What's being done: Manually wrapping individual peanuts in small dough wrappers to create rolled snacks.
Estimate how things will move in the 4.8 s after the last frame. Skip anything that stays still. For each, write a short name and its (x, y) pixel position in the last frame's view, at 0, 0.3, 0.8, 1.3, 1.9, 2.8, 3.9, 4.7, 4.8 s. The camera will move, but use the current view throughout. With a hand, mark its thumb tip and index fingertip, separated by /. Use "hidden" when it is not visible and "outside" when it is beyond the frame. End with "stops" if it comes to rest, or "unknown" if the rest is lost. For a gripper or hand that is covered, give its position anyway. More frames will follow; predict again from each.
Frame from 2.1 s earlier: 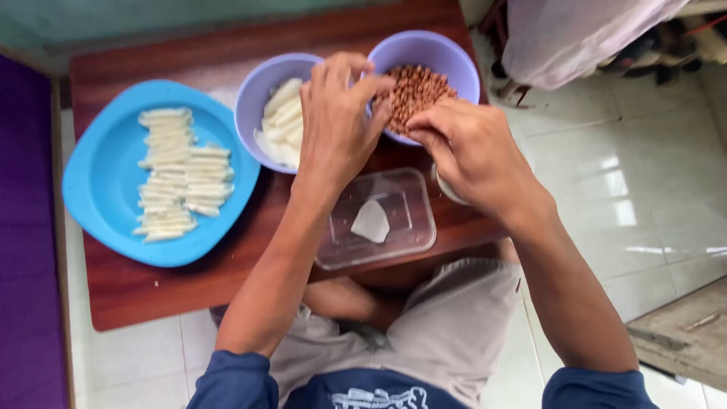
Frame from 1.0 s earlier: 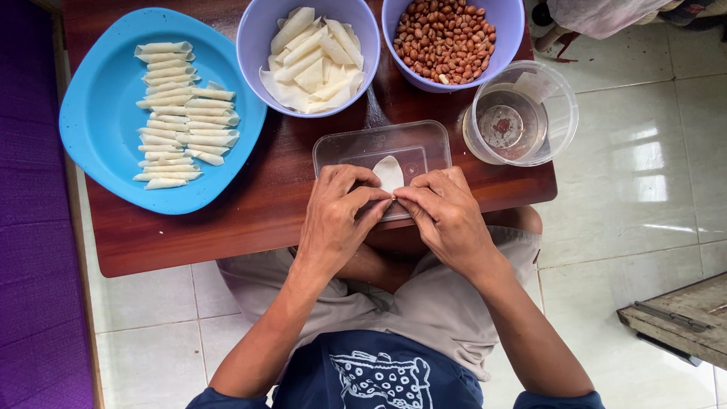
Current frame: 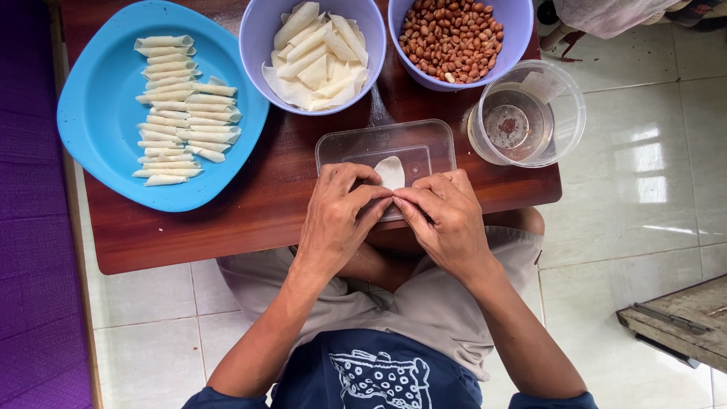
left hand: (390, 200)/(389, 196) (388, 198)/(388, 196) (388, 198)/(386, 197) (388, 198)/(385, 196) (387, 198)/(385, 197) (387, 199)/(385, 192) (385, 194)/(384, 187) (384, 193)/(383, 173) (384, 193)/(383, 173)

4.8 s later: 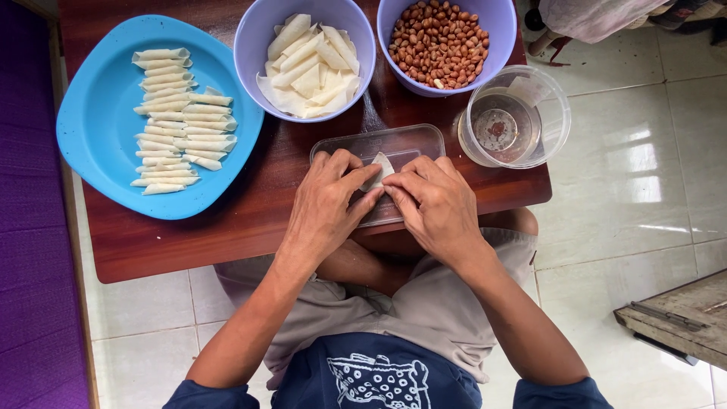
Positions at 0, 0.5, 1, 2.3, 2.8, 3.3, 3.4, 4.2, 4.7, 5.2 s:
small white dough wrapper: (379, 169) (381, 172) (382, 172) (381, 166) (382, 164) (368, 168) (368, 168) (381, 134) (371, 134) (379, 137)
left hand: (379, 192)/(378, 173) (379, 190)/(375, 186) (377, 186)/(375, 185) (376, 178)/(373, 176) (375, 175)/(374, 170) (356, 166)/(357, 149) (355, 164)/(355, 148) (375, 148)/(374, 139) (371, 145)/(378, 135) (391, 149)/(385, 147)
right hand: (390, 186)/(388, 186) (389, 185)/(389, 185) (394, 188)/(387, 184) (392, 178)/(386, 175) (390, 177)/(384, 171) (393, 172)/(377, 156) (388, 167)/(378, 160) (384, 142)/(372, 147) (379, 140)/(371, 155) (412, 156)/(411, 137)

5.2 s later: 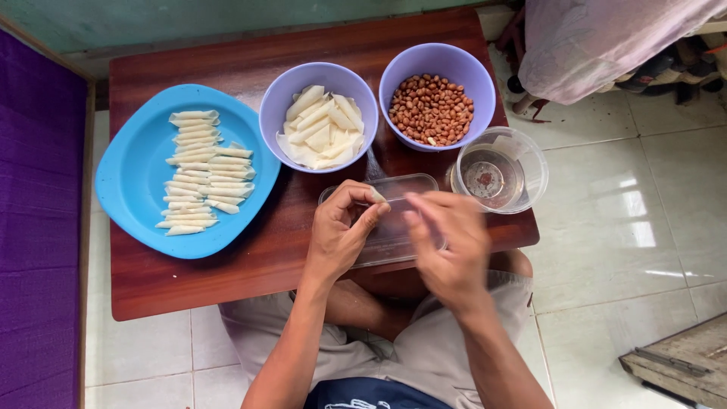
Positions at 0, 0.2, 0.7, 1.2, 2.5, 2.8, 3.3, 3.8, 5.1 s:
small white dough wrapper: (377, 195) (405, 189) (423, 185) (420, 184) (423, 194) (363, 220) (289, 251) (170, 168) (188, 155)
left hand: (388, 206)/(382, 204) (414, 200)/(408, 191) (430, 199)/(426, 179) (425, 201)/(415, 171) (428, 209)/(415, 176) (385, 235)/(374, 201) (282, 253)/(284, 246) (176, 173)/(173, 159) (193, 161)/(184, 150)
right hand: (407, 212)/(405, 196) (460, 196)/(474, 188) (461, 200)/(467, 199) (472, 203)/(470, 184) (439, 209)/(431, 200) (385, 231)/(372, 227) (301, 256)/(294, 254) (198, 125)/(203, 129) (209, 146)/(217, 150)

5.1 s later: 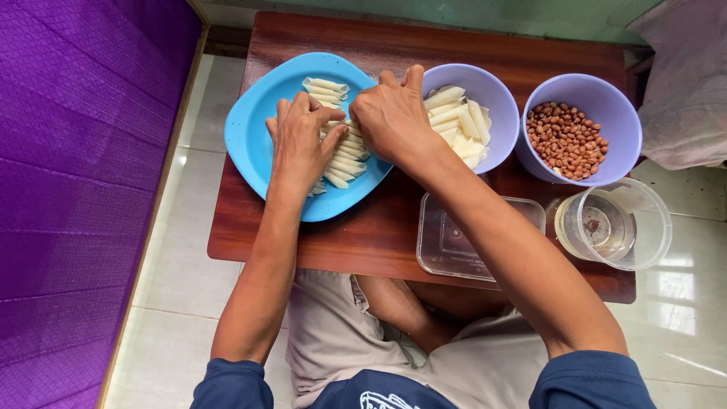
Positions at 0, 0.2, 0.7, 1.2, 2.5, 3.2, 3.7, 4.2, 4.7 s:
small white dough wrapper: (341, 122) (342, 119) (341, 120) (342, 119) (345, 116) (356, 120) (364, 124) stops
small white dough wrapper: hidden hidden hidden hidden hidden hidden hidden (511, 154) (553, 157)
left hand: (345, 128)/(341, 116) (336, 120)/(339, 113) (339, 126)/(342, 117) (332, 119)/(337, 109) (329, 119)/(335, 106) (446, 142)/(452, 139) (437, 130)/(452, 126) (488, 143)/(511, 125) (569, 147)/(581, 113)
right hand: (360, 119)/(366, 125) (364, 115)/(367, 125) (359, 116)/(362, 124) (361, 116)/(357, 120) (367, 106)/(355, 103) (516, 156)/(506, 145) (533, 170)/(522, 156) (515, 178)/(557, 152) (568, 170)/(557, 155)

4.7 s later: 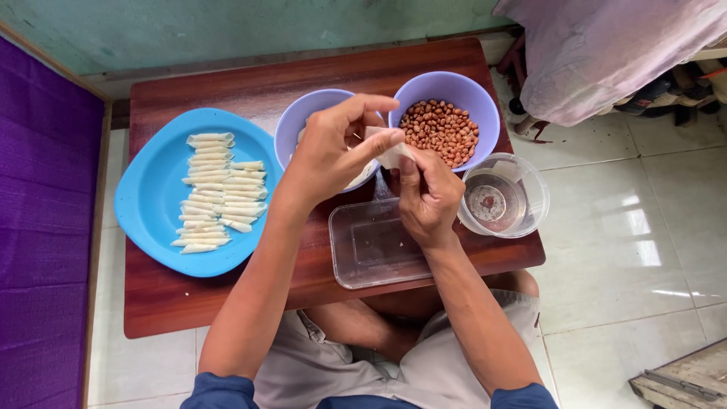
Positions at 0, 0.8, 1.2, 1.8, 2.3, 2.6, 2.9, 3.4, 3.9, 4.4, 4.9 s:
small white dough wrapper: (389, 149) (393, 157) (401, 164) (396, 163) (400, 159) (407, 165) (406, 167) (404, 180) (352, 215) (355, 214) (380, 214)
left hand: (396, 137)/(396, 105) (387, 139)/(398, 138) (398, 146)/(393, 157) (394, 146)/(395, 149) (404, 176)/(407, 115) (408, 171)/(421, 126) (411, 181)/(415, 156) (400, 186)/(396, 180) (348, 230)/(344, 226) (352, 232)/(353, 226) (374, 231)/(374, 229)
right hand: (402, 157)/(393, 146) (415, 151)/(412, 143) (420, 156)/(426, 142) (417, 158)/(414, 154) (421, 165)/(419, 162) (418, 179)/(426, 165) (420, 179)/(420, 178) (412, 187)/(413, 190) (356, 218)/(353, 210) (367, 226)/(367, 219) (389, 223)/(391, 223)

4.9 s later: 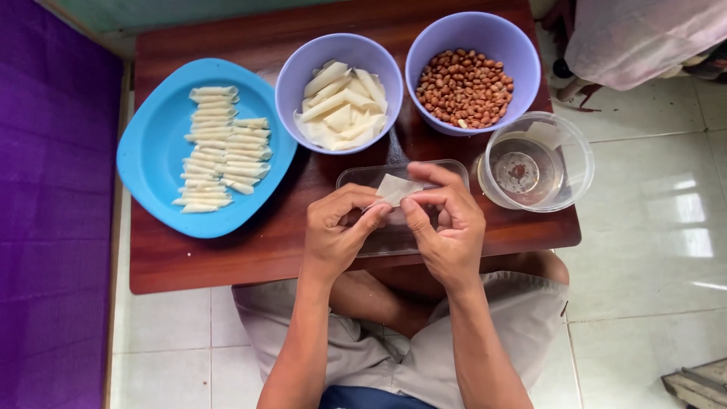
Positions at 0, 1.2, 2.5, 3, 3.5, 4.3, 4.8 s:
small white dough wrapper: (396, 190) (389, 191) (382, 196) (378, 200) (373, 195) (367, 190) (374, 189)
left hand: (388, 208)/(389, 206) (383, 205)/(383, 193) (375, 197)/(379, 189) (371, 195)/(376, 189) (363, 192)/(372, 195) (347, 177)/(374, 194) (355, 180)/(375, 194)
right hand: (406, 200)/(408, 200) (389, 203)/(392, 201) (392, 194)/(385, 187) (386, 203)/(390, 178) (372, 208)/(379, 190) (376, 200)/(382, 197) (381, 199)/(387, 197)

